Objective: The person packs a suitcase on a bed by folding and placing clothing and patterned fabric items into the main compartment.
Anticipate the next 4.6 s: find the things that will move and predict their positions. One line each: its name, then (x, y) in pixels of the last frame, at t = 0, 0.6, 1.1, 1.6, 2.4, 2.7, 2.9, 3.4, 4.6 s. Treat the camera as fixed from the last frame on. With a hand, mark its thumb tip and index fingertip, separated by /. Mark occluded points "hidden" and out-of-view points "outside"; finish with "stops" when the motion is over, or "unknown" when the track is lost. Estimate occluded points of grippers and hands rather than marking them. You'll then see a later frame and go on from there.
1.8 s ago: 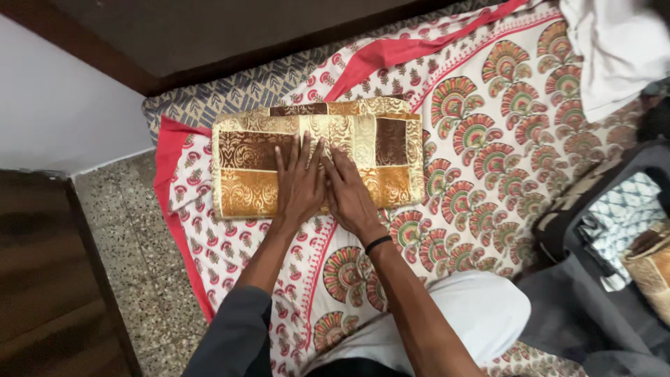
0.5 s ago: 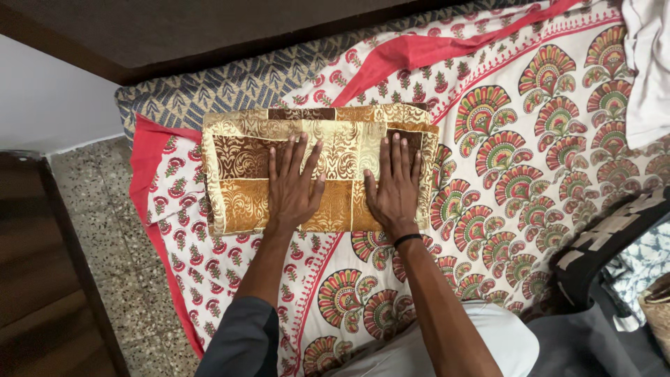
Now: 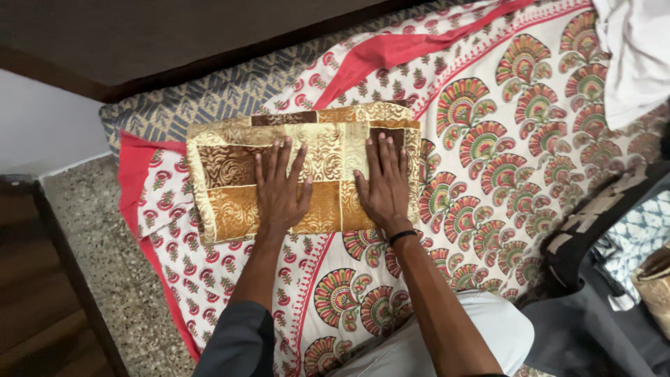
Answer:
brown and gold patchwork cloth: (306, 173) (301, 169) (368, 180) outside outside outside outside outside outside
left hand: (308, 177)/(303, 144) (309, 172)/(302, 140) (353, 247)/(355, 188) (497, 260)/(546, 255) outside outside outside outside outside
right hand: (357, 170)/(373, 138) (392, 172)/(424, 155) (460, 192)/(473, 176) outside outside outside outside outside outside

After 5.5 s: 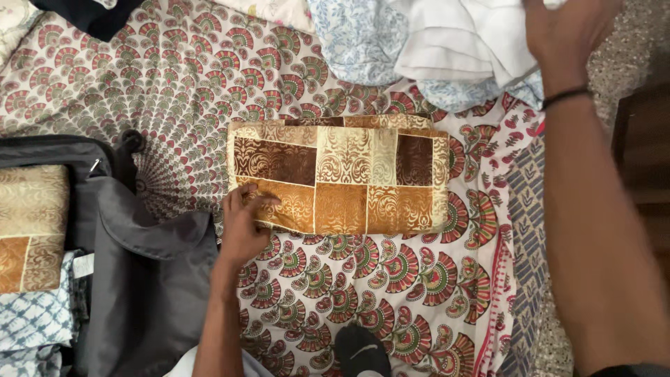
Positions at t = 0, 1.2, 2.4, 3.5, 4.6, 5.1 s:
brown and gold patchwork cloth: (339, 176) (363, 168) (371, 177) (365, 171) (358, 158) (360, 157)
bunch of white clothes: (466, 37) (417, 77) stops
left hand: (259, 230)/(273, 204) (267, 177)/(260, 171) (353, 178)/(345, 149) (364, 198)/(359, 171) (272, 181)/(259, 158) (273, 179)/(259, 157)
right hand: (523, 5)/outside (454, 176)/(471, 165) (370, 181)/(382, 151) (375, 196)/(385, 169) (425, 190)/(444, 166) (429, 189)/(446, 165)

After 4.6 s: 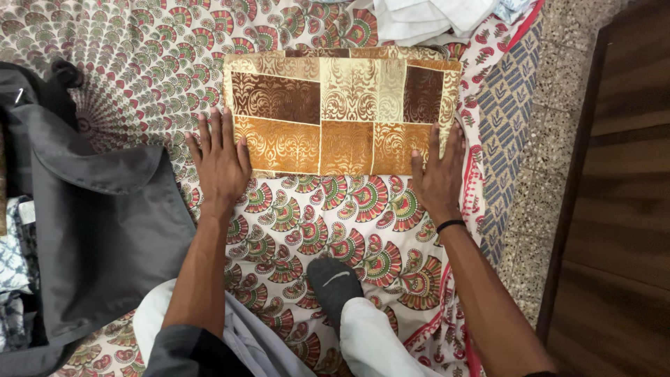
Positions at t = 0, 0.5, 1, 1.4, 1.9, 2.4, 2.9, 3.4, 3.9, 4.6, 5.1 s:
brown and gold patchwork cloth: (342, 113) (345, 113) (340, 129) (351, 134) (354, 134) (359, 136) (350, 126) (352, 124) (353, 125) stops
left hand: (241, 139)/(224, 111) (243, 137)/(225, 109) (245, 125)/(233, 112) (249, 119)/(246, 103) (253, 128)/(249, 115) (259, 144)/(241, 97) (251, 137)/(218, 87) (253, 138)/(235, 94) (258, 133)/(231, 90) (260, 137)/(233, 92) (262, 138)/(234, 93)
right hand: (416, 152)/(439, 124) (421, 151)/(442, 124) (445, 136)/(479, 102) (446, 120)/(474, 86) (455, 122)/(471, 100) (457, 135)/(466, 111) (455, 117)/(479, 95) (456, 117)/(470, 109) (449, 122)/(459, 117) (441, 124)/(448, 114) (438, 128)/(447, 116)

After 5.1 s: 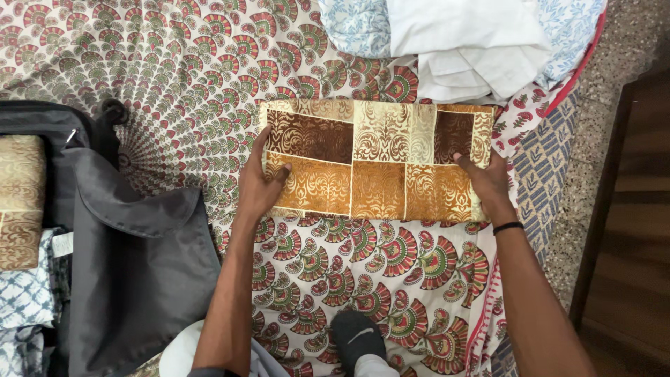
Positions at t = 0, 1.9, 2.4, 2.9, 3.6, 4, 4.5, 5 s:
brown and gold patchwork cloth: (376, 160) (227, 73) (223, 73) (227, 74) (236, 72) (216, 89) (247, 102) (327, 167)
left hand: (291, 167)/(267, 126) (233, 48)/(213, 4) (226, 56)/(212, 16) (226, 54)/(213, 14) (228, 58)/(195, 17) (193, 91)/(169, 73) (181, 126)/(154, 103) (213, 181)/(196, 154)
right hand: (455, 158)/(462, 147) outside unknown

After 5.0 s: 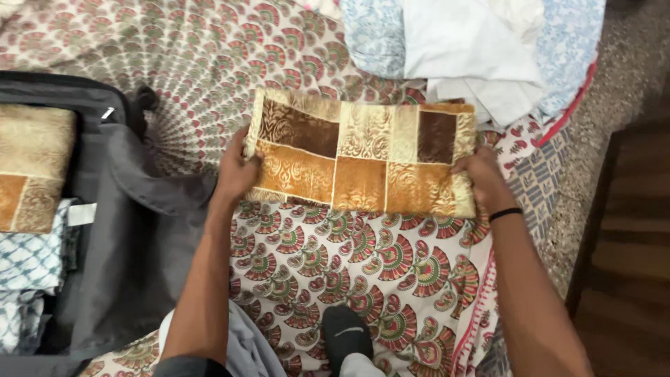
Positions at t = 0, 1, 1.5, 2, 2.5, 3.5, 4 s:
brown and gold patchwork cloth: (361, 155) (374, 160) (371, 160) (372, 163) (378, 160) (355, 155) (349, 154)
left hand: (259, 152)/(249, 127) (282, 157)/(270, 142) (283, 150)/(271, 143) (282, 150)/(268, 144) (338, 152)/(332, 121) (402, 140)/(393, 141) (392, 130)/(375, 136)
right hand: (455, 165)/(451, 146) (453, 177)/(471, 167) (452, 177)/(469, 166) (454, 180)/(472, 169) (466, 166)/(465, 162) (389, 176)/(414, 133) (393, 179)/(393, 163)

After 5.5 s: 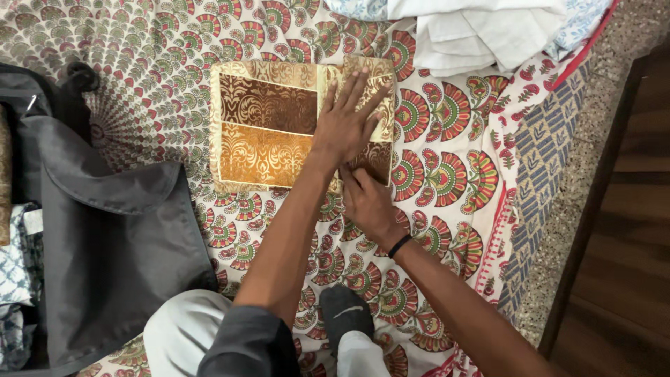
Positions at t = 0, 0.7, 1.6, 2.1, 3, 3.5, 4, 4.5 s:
brown and gold patchwork cloth: (304, 126) (298, 131) (294, 136) (308, 136) (299, 134) (305, 136) stops
left hand: (379, 115)/(386, 85) (365, 116)/(365, 79) (325, 137)/(325, 104) (339, 125)/(321, 91) (315, 138)/(310, 97) (314, 149)/(309, 109) (310, 160)/(300, 120) (315, 130)/(315, 90)
right hand: (347, 185)/(342, 166) (373, 147)/(390, 123) (350, 156)/(372, 108) (352, 157)/(341, 113) (326, 149)/(323, 114) (322, 150)/(326, 116) (317, 132)/(325, 93) (314, 124)/(324, 87)

